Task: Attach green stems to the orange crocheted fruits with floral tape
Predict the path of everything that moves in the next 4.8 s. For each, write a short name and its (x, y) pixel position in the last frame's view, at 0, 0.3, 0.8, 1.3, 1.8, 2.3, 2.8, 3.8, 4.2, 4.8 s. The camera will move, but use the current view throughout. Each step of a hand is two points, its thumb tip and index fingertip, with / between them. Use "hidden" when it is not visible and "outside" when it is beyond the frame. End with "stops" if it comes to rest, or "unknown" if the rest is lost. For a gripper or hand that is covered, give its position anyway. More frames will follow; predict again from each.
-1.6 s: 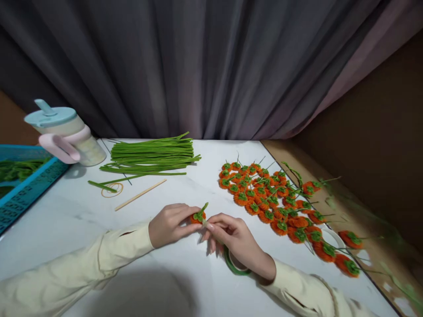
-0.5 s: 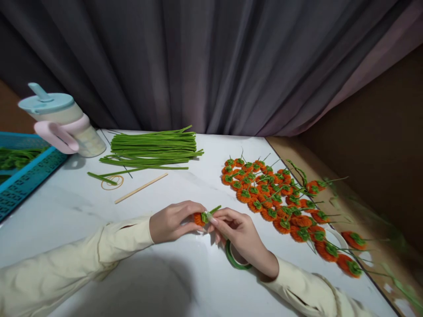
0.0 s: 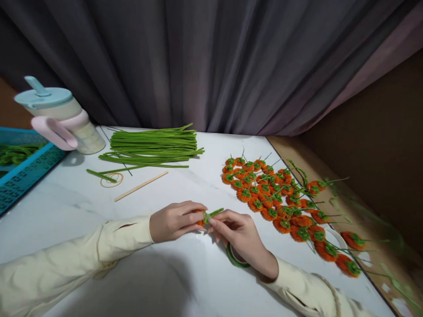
right hand: (210, 220)/(211, 227) (210, 220)/(210, 227) (210, 219)/(210, 221) (210, 220)/(212, 216) (211, 223)/(211, 221) (210, 223)/(211, 224) (212, 219)/(211, 224) (209, 223)/(209, 225) (211, 224)/(209, 221) (210, 221)/(210, 221)

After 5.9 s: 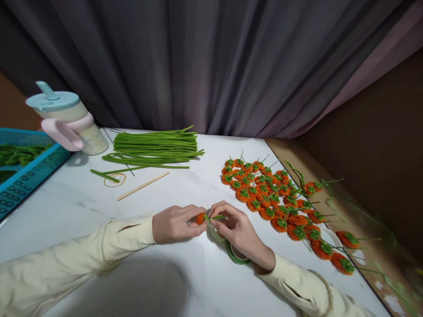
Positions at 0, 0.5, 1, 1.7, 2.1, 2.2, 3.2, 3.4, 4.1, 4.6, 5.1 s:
left hand: (197, 223)/(205, 222) (198, 222)/(205, 221) (198, 222)/(206, 218) (198, 223)/(206, 221) (198, 222)/(205, 221) (198, 222)/(206, 222) (201, 217)/(206, 205) (201, 217)/(207, 206) (202, 224)/(209, 215) (199, 223)/(211, 218) (201, 226)/(212, 217)
right hand: (211, 220)/(211, 220) (212, 220)/(212, 220) (212, 221)/(211, 219) (211, 224)/(209, 221) (211, 222)/(212, 222) (211, 222)/(212, 220) (215, 218)/(217, 207) (216, 217)/(218, 214) (214, 214)/(213, 216) (212, 215)/(213, 219) (213, 213)/(215, 212)

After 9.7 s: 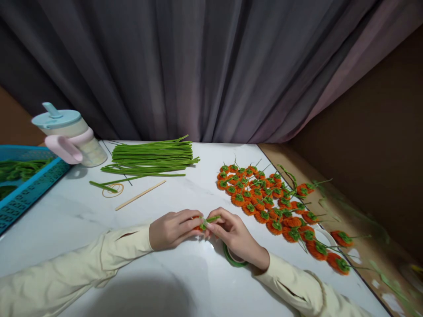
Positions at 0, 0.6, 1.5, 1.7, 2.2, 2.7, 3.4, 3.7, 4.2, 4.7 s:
orange crocheted fruit with green stem: (198, 224) (196, 221) (199, 223) (198, 223) (198, 223) (198, 225) (194, 222) (196, 209) (194, 213) (198, 222)
left hand: (197, 234)/(204, 222) (192, 231)/(203, 227) (196, 233)/(204, 224) (196, 233)/(205, 223) (195, 233)/(204, 225) (198, 232)/(204, 222) (199, 228)/(201, 218) (196, 203)/(197, 201) (196, 205)/(202, 206) (200, 212)/(204, 217)

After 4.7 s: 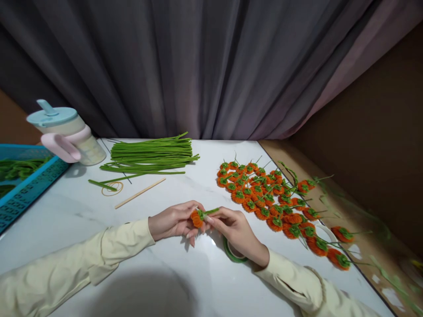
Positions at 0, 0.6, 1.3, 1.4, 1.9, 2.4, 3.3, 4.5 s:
orange crocheted fruit with green stem: (198, 219) (200, 219) (200, 223) (200, 223) (202, 226) (201, 227) stops
left hand: (200, 210)/(204, 214) (201, 211)/(205, 212) (198, 225)/(204, 220) (198, 226)/(204, 220) (198, 228)/(209, 223) stops

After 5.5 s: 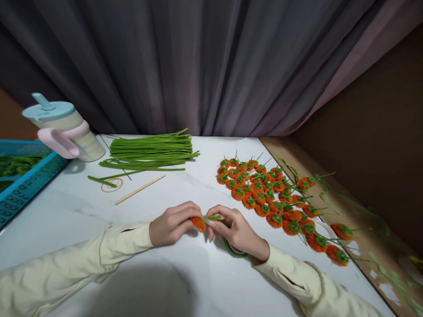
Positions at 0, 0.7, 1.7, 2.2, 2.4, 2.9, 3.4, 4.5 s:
right hand: (207, 221)/(207, 222) (206, 223)/(207, 223) (207, 220)/(207, 218) (206, 221)/(207, 220) (204, 223)/(205, 224) (205, 223)/(206, 225) (205, 226)/(207, 228) (210, 229)/(206, 229)

